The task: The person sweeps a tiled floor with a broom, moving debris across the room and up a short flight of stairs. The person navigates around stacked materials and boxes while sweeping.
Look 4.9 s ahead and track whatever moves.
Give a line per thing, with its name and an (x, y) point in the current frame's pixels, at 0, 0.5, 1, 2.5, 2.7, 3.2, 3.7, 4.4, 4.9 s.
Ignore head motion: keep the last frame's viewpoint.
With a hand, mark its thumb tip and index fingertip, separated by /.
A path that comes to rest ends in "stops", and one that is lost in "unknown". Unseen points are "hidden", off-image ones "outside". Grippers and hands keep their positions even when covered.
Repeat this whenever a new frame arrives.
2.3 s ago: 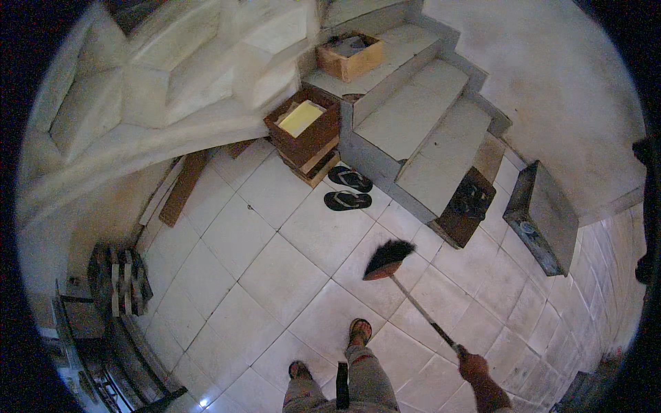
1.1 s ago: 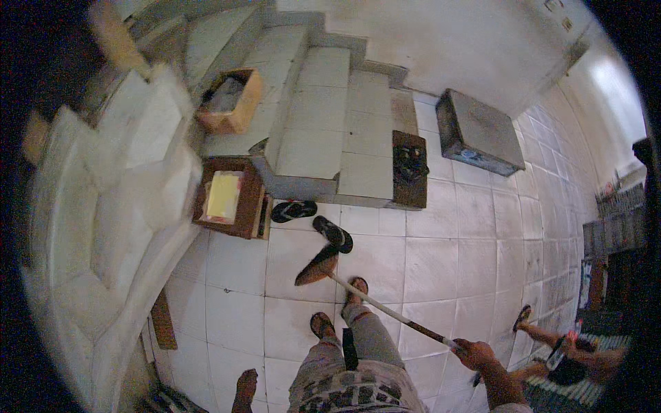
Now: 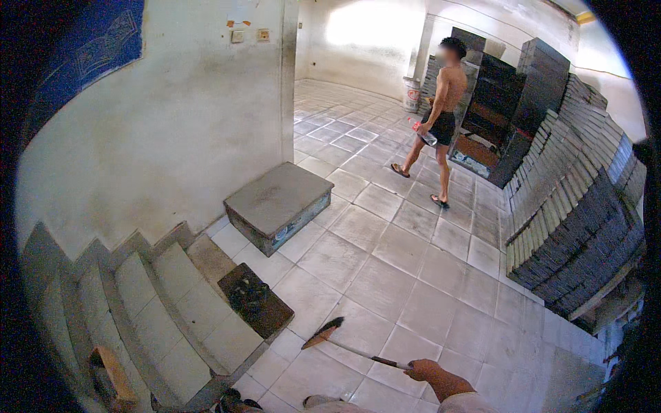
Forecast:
broom with black bristles: (353, 350) (324, 353) (313, 363) (299, 356) (287, 376) (372, 303) (344, 327) outside (322, 387)
right hand: (406, 374)/(412, 370) (390, 361)/(392, 355) (391, 354)/(391, 347) (365, 331)/(359, 327) (358, 348)/(346, 347) (432, 306)/(432, 300) (425, 329)/(431, 325) outside (409, 380)/(394, 374)

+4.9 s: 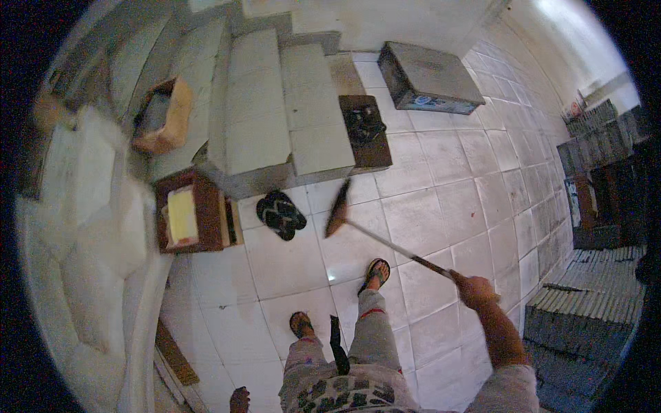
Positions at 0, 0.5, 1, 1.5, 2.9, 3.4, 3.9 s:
broom with black bristles: (384, 243) (465, 202) (460, 262) (316, 379) (399, 300) (403, 298) (386, 295)
left hand: (241, 391)/(242, 386) (287, 377)/(288, 372) (263, 249)/(263, 244) (335, 147)/(327, 147) (362, 106)/(355, 106) (331, 121)/(320, 123) (324, 96)/(316, 98)
right hand: (462, 287)/(454, 273) (506, 234)/(504, 229) (453, 346)/(450, 356) outside (356, 330)/(357, 334) (365, 334)/(359, 340) (315, 309)/(308, 316)

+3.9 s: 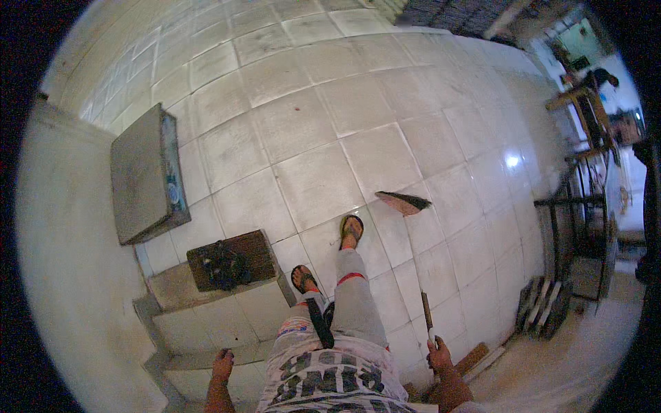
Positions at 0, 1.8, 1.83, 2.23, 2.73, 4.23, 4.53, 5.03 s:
broom with black bristles: (416, 263) (426, 189) (417, 174) (402, 125) (442, 96) (306, 108) (329, 167) (253, 36)
left hand: (230, 350)/(230, 351) (291, 291)/(287, 298) (288, 284)/(285, 292) (251, 249)/(250, 255) (305, 201)/(300, 210) (435, 243)/(433, 246) (445, 207)/(442, 208) (412, 141)/(415, 148)
right hand: (430, 342)/(433, 340) (475, 252)/(475, 248) (462, 231)/(462, 226) (457, 185)/(455, 181) (478, 127)/(477, 126) (367, 52)/(359, 55) (337, 121)/(329, 128) outside

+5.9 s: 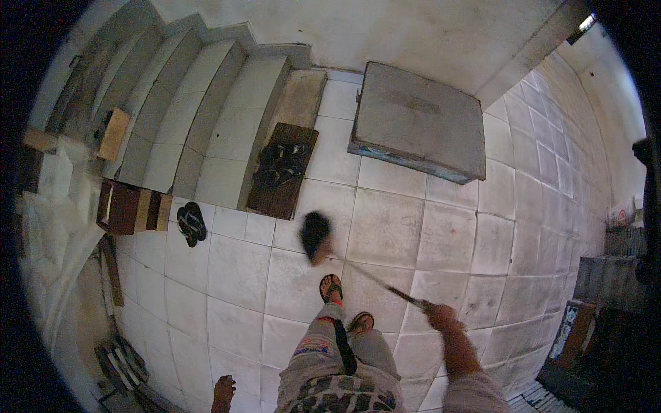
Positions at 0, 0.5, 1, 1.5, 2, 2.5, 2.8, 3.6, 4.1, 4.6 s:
broom with black bristles: (367, 276) (417, 223) (351, 87) (347, 139) (362, 236) (344, 249) (436, 276) (390, 197) (521, 221) (482, 224)
left hand: (232, 378)/(232, 376) (243, 346)/(246, 344) (262, 377)/(263, 374) (258, 372)/(262, 369) (216, 344)/(218, 345) (226, 344)/(230, 345) (270, 358)/(267, 360) (289, 306)/(287, 307) (295, 264)/(290, 268) (372, 256)/(361, 258)
right hand: (427, 316)/(426, 304) (482, 308)/(479, 297) (362, 133)/(365, 125) (366, 200)/(370, 187) (417, 303)/(419, 290) (405, 296)/(402, 285) (487, 317)/(482, 307) (438, 241)/(435, 232) (540, 269)/(541, 265) (509, 257)/(505, 254)

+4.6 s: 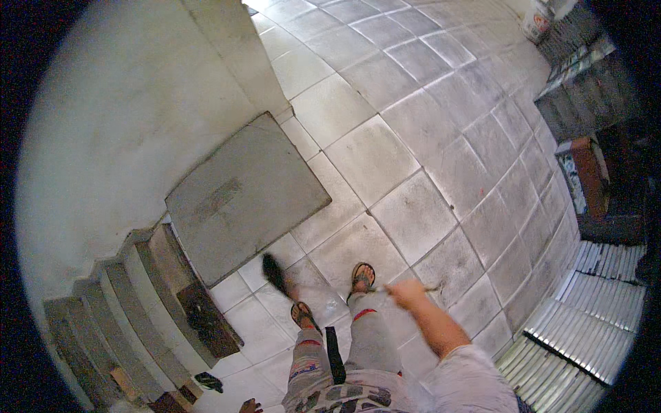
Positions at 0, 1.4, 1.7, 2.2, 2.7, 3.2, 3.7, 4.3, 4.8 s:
broom with black bristles: (336, 291) (385, 301) (410, 305) outside (419, 341) (397, 406) (431, 382) (415, 408) outside
left hand: (252, 402)/(254, 400) (200, 258)/(198, 256) (212, 273)/(211, 269) (258, 350)/(257, 337) (263, 327)/(256, 320) (310, 305)/(302, 297) (303, 350)/(292, 340) (376, 363)/(367, 352) (418, 353)/(411, 344)
right hand: (397, 293)/(395, 288) (362, 363)/(361, 362) (365, 375)/(363, 373) outside (387, 390)/(391, 386) outside outside outside outside

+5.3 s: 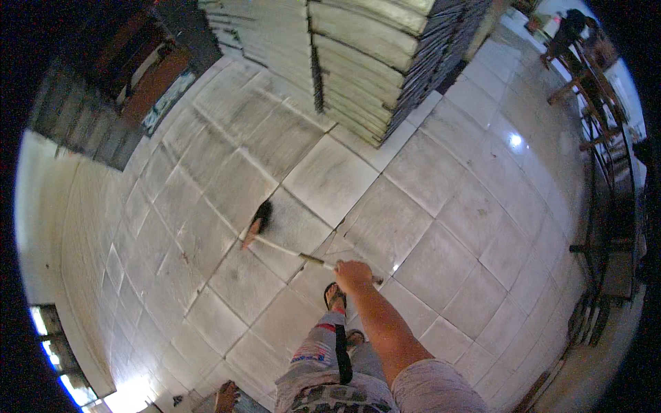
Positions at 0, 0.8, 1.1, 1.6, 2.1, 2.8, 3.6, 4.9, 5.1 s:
broom with black bristles: (289, 252) (548, 247) (465, 198) (488, 185) (510, 100) (465, 137) (421, 160) (274, 183) (340, 157)
left hand: (234, 388)/(232, 383) (316, 358)/(315, 356) (341, 348)/(336, 346) (362, 274)/(353, 273) (404, 237)/(396, 240) (467, 243)/(455, 251) (508, 338)/(503, 340) (356, 373)/(359, 373) (326, 366)/(331, 367)
right hand: (345, 276)/(350, 272) (564, 291)/(565, 290) (498, 233)/(496, 231) (540, 231)/(541, 239) (526, 134)/(525, 135) (518, 162)/(513, 162) (476, 152)/(471, 150) (353, 167)/(355, 165) (427, 159)/(426, 158)

